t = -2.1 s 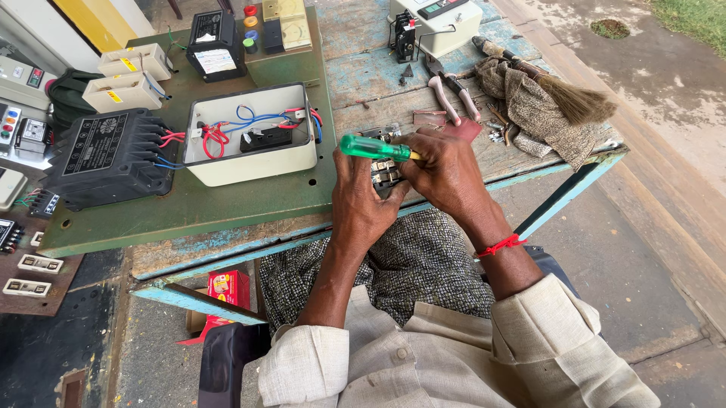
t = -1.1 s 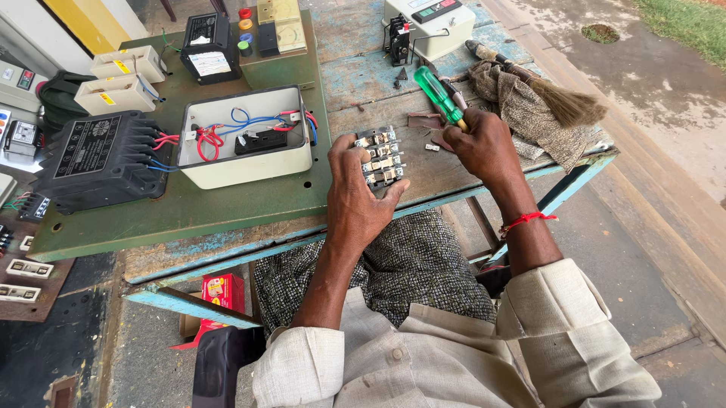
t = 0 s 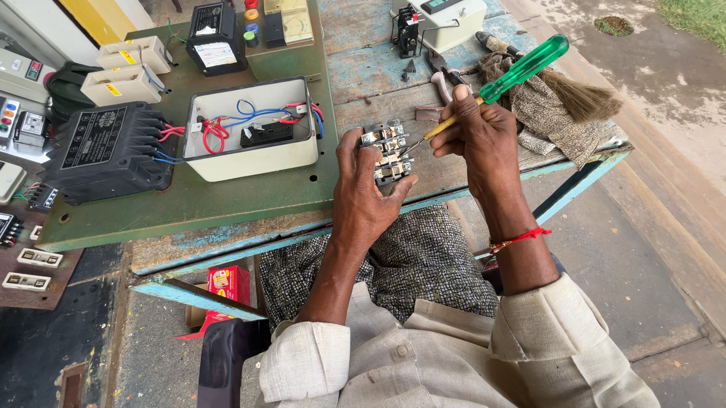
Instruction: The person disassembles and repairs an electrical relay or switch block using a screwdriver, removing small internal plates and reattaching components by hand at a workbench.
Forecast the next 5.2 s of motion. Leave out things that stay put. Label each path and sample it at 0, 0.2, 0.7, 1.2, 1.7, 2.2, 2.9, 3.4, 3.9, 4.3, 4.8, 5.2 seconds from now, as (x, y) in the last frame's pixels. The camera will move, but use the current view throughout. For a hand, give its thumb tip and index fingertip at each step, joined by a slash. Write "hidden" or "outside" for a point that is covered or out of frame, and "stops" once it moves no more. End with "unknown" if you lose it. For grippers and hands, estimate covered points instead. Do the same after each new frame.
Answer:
green-handled screwdriver: (483, 99) (479, 105) (477, 121) (475, 104) (456, 99) (407, 161) (454, 121) (483, 97) (481, 105) stops
left hand: (416, 181)/(380, 152) (416, 180)/(380, 153) (415, 179)/(383, 155) (415, 181)/(383, 153) (415, 180)/(384, 155) (408, 181)/(387, 145) (416, 181)/(374, 145) (415, 181)/(369, 122) (414, 178)/(369, 120) (410, 175)/(377, 135) (405, 177)/(385, 166) (404, 176)/(387, 164)
right hand: (465, 90)/(446, 117) (454, 100)/(441, 119) (441, 114)/(440, 122) (458, 93)/(439, 114) (431, 106)/(426, 117) (409, 171)/(397, 148) (446, 130)/(453, 130) (465, 94)/(449, 119) (465, 96)/(446, 125) (463, 107)/(438, 124) stops

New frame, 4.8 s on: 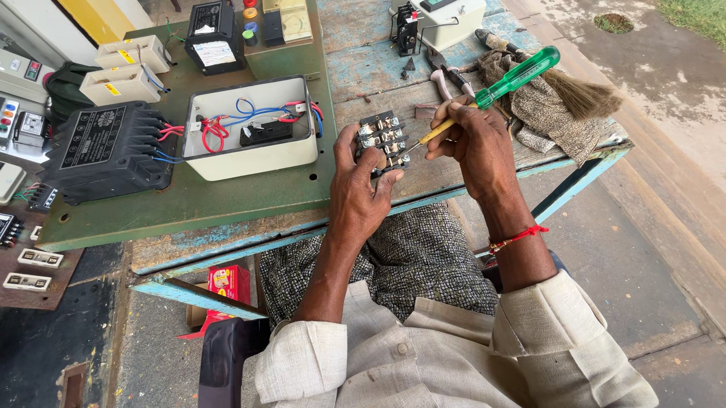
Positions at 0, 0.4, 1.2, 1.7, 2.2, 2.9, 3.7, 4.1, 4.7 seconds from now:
green-handled screwdriver: (478, 103) (477, 104) (478, 98) (412, 155) (425, 146) (466, 127) (474, 103) (464, 77) (470, 106)
left hand: (404, 175)/(384, 164) (403, 174)/(385, 162) (401, 174)/(386, 160) (397, 172)/(388, 147) (398, 171)/(373, 137) (396, 170)/(366, 120) (403, 160)/(369, 108) (417, 172)/(370, 107) (407, 174)/(365, 106)
right hand: (460, 105)/(440, 119) (457, 105)/(441, 121) (457, 111)/(442, 115) (405, 166)/(408, 157) (427, 151)/(416, 136) (450, 143)/(463, 138) (472, 103)/(464, 104) (457, 84)/(455, 72) (461, 102)/(455, 115)

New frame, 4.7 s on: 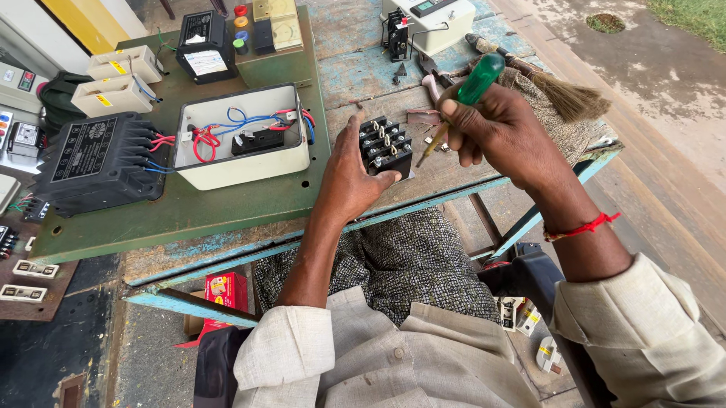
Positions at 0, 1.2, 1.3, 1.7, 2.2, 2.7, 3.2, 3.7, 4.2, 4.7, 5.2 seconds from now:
green-handled screwdriver: (456, 110) (425, 161) (426, 161) (429, 157) (425, 170) (433, 175) (433, 174) (432, 174) (429, 169) (433, 164) (435, 172)
black relay contact block: (385, 148) (384, 136) (385, 140) (388, 136) (374, 118) (365, 114) stops
left hand: (398, 178)/(354, 111) (370, 114)/(375, 126) (373, 113)/(375, 132) (392, 146)/(367, 95) (383, 146)/(359, 88) (387, 132)/(354, 87) (382, 126)/(353, 88) (381, 127)/(354, 88) (380, 131)/(366, 92) stops
right hand: (447, 106)/(442, 118) (430, 179)/(421, 156) (430, 176)/(422, 158) (435, 171)/(430, 153) (425, 186)/(420, 169) (436, 189)/(435, 178) (436, 192)/(438, 172) (435, 190)/(434, 173) (437, 172)/(423, 177) (431, 174)/(434, 163) (431, 186)/(435, 167)

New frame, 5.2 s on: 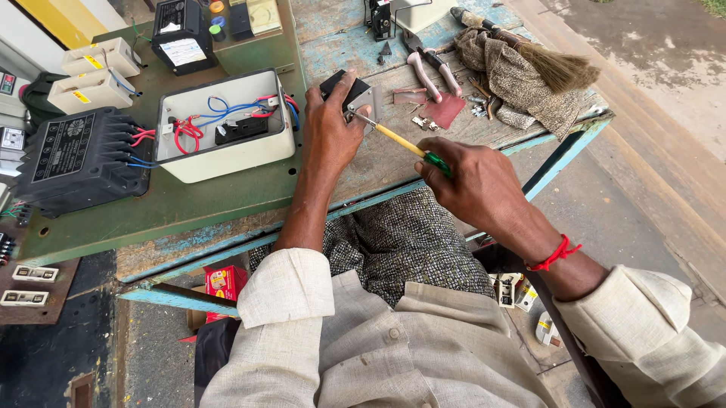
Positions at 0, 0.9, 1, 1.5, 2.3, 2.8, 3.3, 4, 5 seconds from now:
right hand: (419, 167)/(423, 148) (428, 155)/(423, 152) (428, 156)/(422, 151) (421, 162)/(425, 145) (424, 157)/(432, 146) (422, 160)/(435, 141) (422, 160)/(436, 144) (420, 163)/(437, 137) (422, 157)/(435, 149)

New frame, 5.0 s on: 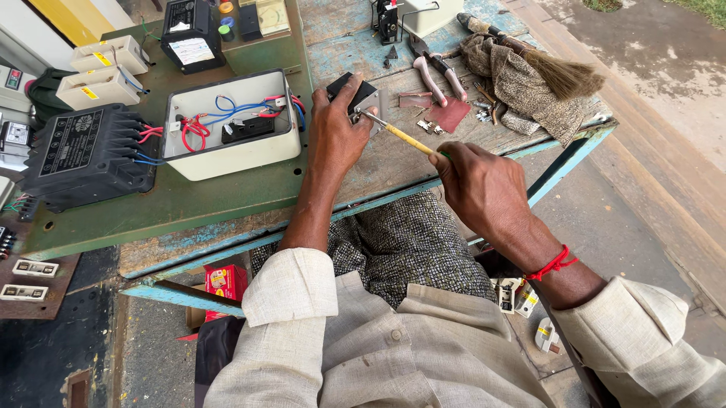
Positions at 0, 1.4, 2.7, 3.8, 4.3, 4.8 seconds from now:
green-handled screwdriver: (432, 153) (430, 154) (431, 157) (441, 159) (437, 162) (456, 153)
left hand: (375, 112)/(357, 75) (376, 114)/(357, 75) (375, 115)/(358, 77) (378, 123)/(341, 75) (384, 122)/(339, 77) (385, 112)/(346, 74)
right hand: (429, 160)/(442, 152) (432, 164)/(441, 150) (428, 169)/(442, 150) (441, 168)/(452, 152) (438, 172)/(451, 160) (458, 154)/(469, 154)

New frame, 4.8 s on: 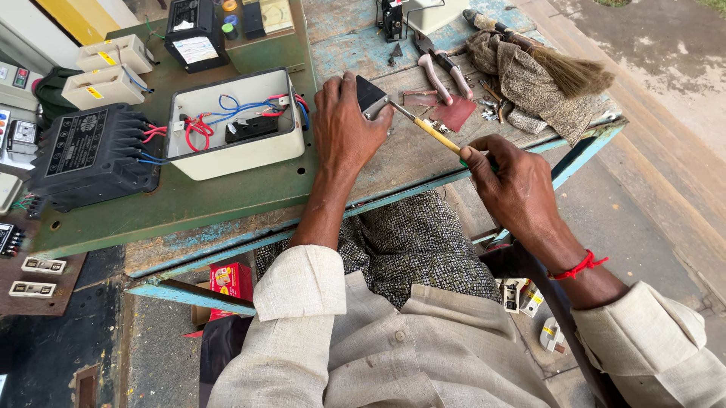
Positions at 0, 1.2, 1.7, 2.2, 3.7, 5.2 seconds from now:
left hand: (387, 111)/(348, 73) (391, 109)/(353, 73) (389, 110)/(354, 73) (388, 113)/(370, 79) stops
right hand: (462, 153)/(473, 153) (464, 146)/(460, 171) (460, 152)/(446, 172) (462, 148)/(442, 171) (453, 155)/(460, 148) (453, 158)/(465, 143)

